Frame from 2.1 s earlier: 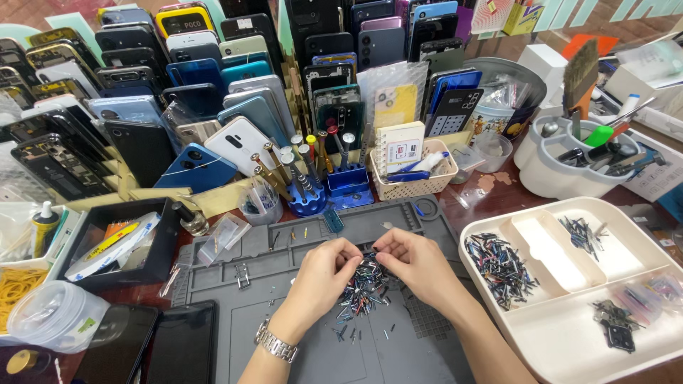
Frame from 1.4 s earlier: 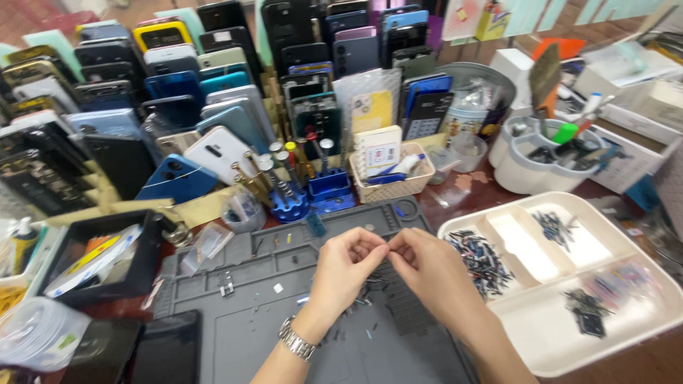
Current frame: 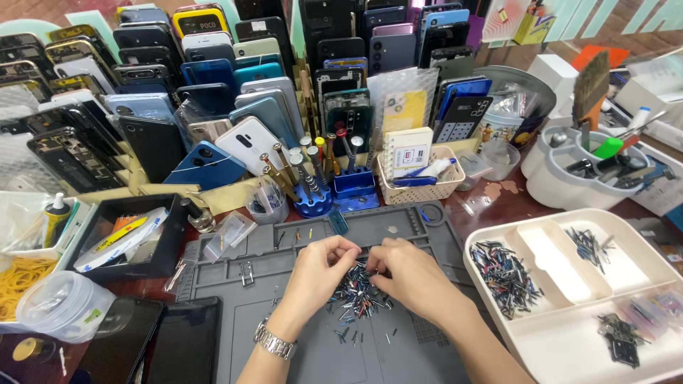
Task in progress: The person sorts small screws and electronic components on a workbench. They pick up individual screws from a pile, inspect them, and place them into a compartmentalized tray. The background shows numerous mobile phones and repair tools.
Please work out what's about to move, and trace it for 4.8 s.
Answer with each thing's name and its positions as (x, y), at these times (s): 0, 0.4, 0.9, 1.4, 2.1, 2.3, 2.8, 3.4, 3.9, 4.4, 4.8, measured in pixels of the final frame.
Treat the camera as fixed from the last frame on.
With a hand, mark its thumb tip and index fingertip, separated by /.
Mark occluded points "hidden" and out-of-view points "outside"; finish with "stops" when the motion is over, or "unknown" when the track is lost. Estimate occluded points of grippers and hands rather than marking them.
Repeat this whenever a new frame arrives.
small dark metal pin: hidden (368, 262) (368, 257) (366, 248) (388, 238) (388, 240) (375, 250) (373, 243) (368, 249) (468, 237) (524, 275)
small dark metal pin: hidden hidden hidden hidden hidden hidden (368, 248) (365, 247) (364, 247) (466, 235) (525, 274)
left hand: (355, 253)/(354, 256) (356, 259)/(357, 257) (359, 256)/(363, 256) (362, 251)/(364, 249) (375, 282)/(373, 272) (373, 274)/(370, 270) (362, 250)/(366, 238) (359, 249)/(354, 235) (364, 247)/(356, 240) (466, 239)/(460, 226) (509, 282)/(520, 278)
right hand: (376, 282)/(378, 273) (374, 271)/(380, 269) (373, 257)/(373, 262) (371, 253)/(372, 254) (390, 242)/(395, 242) (390, 243)/(396, 242) (377, 254)/(384, 253) (377, 245)/(373, 245) (369, 255)/(371, 257) (473, 244)/(474, 245) (534, 286)/(531, 283)

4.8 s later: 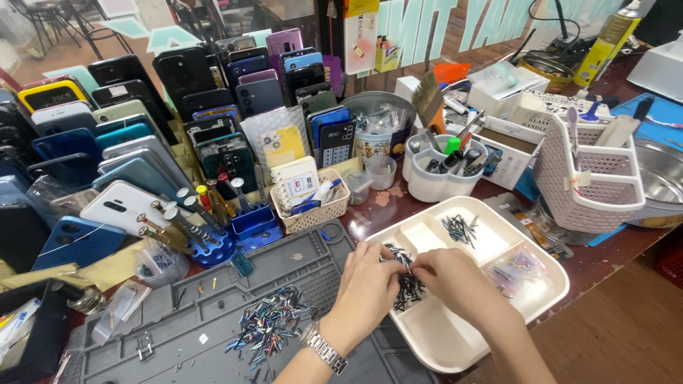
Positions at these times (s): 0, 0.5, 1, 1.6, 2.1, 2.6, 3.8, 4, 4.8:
small dark metal pin: hidden hidden hidden (241, 290) (241, 292) (256, 308) (256, 291) stops
left hand: (394, 278)/(403, 272) (378, 282)/(386, 281) (309, 285)/(310, 275) (235, 295)/(238, 292) (233, 295)/(236, 296) (250, 316)/(248, 316) (252, 294)/(257, 295) (254, 294)/(253, 298) (257, 295)/(258, 290)
right hand: (419, 275)/(418, 273) (417, 278)/(410, 279) (332, 286)/(339, 275) (272, 352)/(272, 331) (268, 331)/(268, 319) (264, 321)/(268, 312) (259, 295)/(262, 294) (263, 299)/(268, 296) (261, 301)/(269, 296)

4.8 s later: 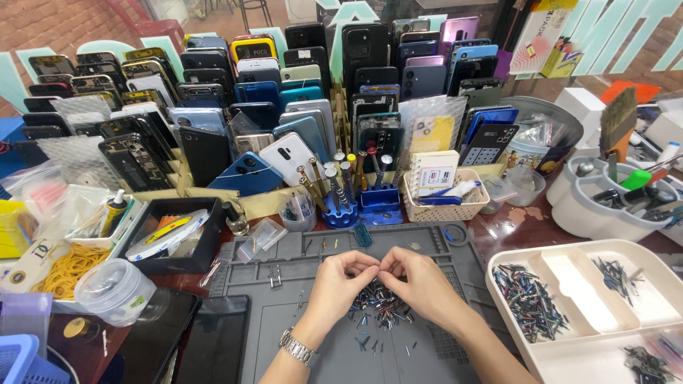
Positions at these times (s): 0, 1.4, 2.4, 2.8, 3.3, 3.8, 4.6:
small dark metal pin: (379, 268) (379, 263) (542, 290) (540, 301) hidden hidden hidden
left hand: (376, 270)/(376, 266) (372, 265)/(368, 257) (541, 296)/(534, 289) (541, 309)/(536, 300) (438, 286)/(432, 278) (387, 302)/(387, 279) (380, 273)/(382, 269)
right hand: (381, 277)/(386, 274) (387, 261)/(379, 255) (548, 297)/(549, 295) (546, 307)/(541, 301) (459, 293)/(459, 280) (399, 299)/(400, 284) (397, 279)/(394, 275)

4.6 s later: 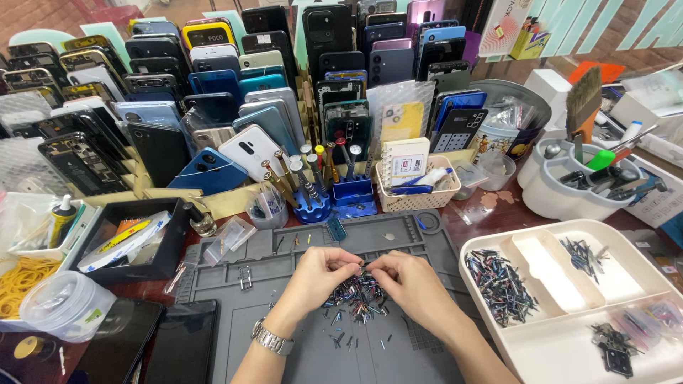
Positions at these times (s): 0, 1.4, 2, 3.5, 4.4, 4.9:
small dark metal pin: (365, 266) (366, 264) (481, 258) hidden hidden hidden
left hand: (357, 267)/(360, 263) (362, 267)/(359, 251) (479, 259)/(476, 250) (359, 276)/(359, 269) (366, 268)/(363, 265) (364, 256)/(368, 260)
right hand: (374, 274)/(372, 269) (372, 268)/(368, 266) (492, 264)/(489, 256) (373, 287)/(377, 271) (372, 262)/(373, 266) (374, 256)/(371, 252)

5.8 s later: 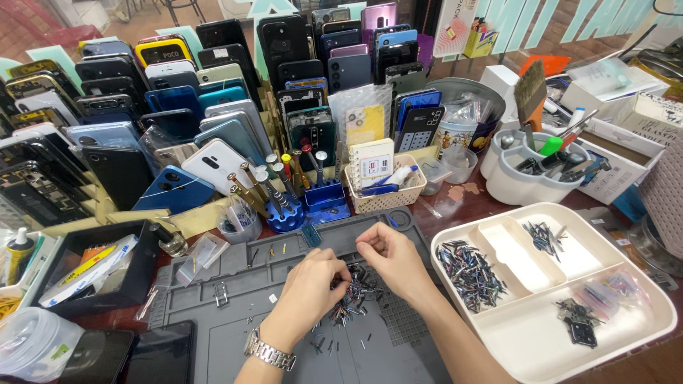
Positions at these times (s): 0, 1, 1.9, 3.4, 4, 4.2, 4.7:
small dark metal pin: (357, 242) (377, 242) hidden hidden hidden hidden hidden
small dark metal pin: hidden hidden hidden hidden (348, 264) (352, 254) (363, 239)
left hand: (344, 287)/(343, 282) (377, 247)/(378, 248) (457, 257)/(455, 252) (336, 288)/(330, 276) (340, 273)/(339, 266) (341, 270)/(340, 266) (363, 279)/(355, 276)
right hand: (359, 245)/(362, 245) (384, 242)/(380, 243) (482, 250)/(484, 246) (352, 288)/(352, 275) (353, 264)/(352, 266) (356, 253)/(354, 257) (366, 243)/(366, 238)

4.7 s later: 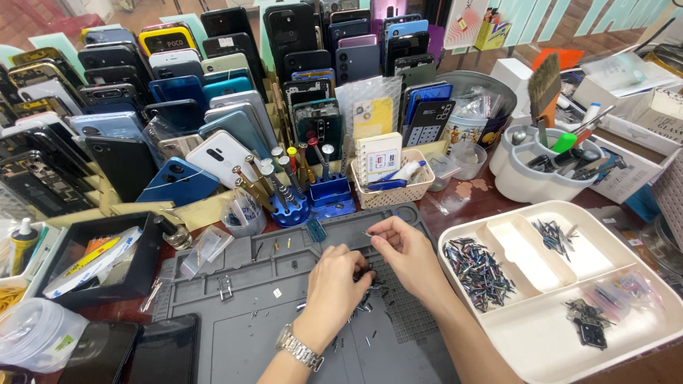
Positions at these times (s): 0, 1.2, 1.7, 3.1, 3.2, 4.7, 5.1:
small dark metal pin: (369, 235) (358, 251) (360, 250) (536, 244) (544, 243) hidden hidden
left hand: (369, 276)/(361, 273) (354, 247)/(358, 249) (357, 257)/(355, 250) (527, 250)/(525, 244) (535, 248)/(534, 241) (388, 239)/(385, 237) (353, 284)/(349, 275)
right hand: (373, 239)/(372, 234) (359, 258)/(358, 246) (366, 246)/(360, 242) (546, 246)/(539, 243) (553, 245)/(546, 242) (442, 254)/(438, 242) (383, 275)/(377, 267)

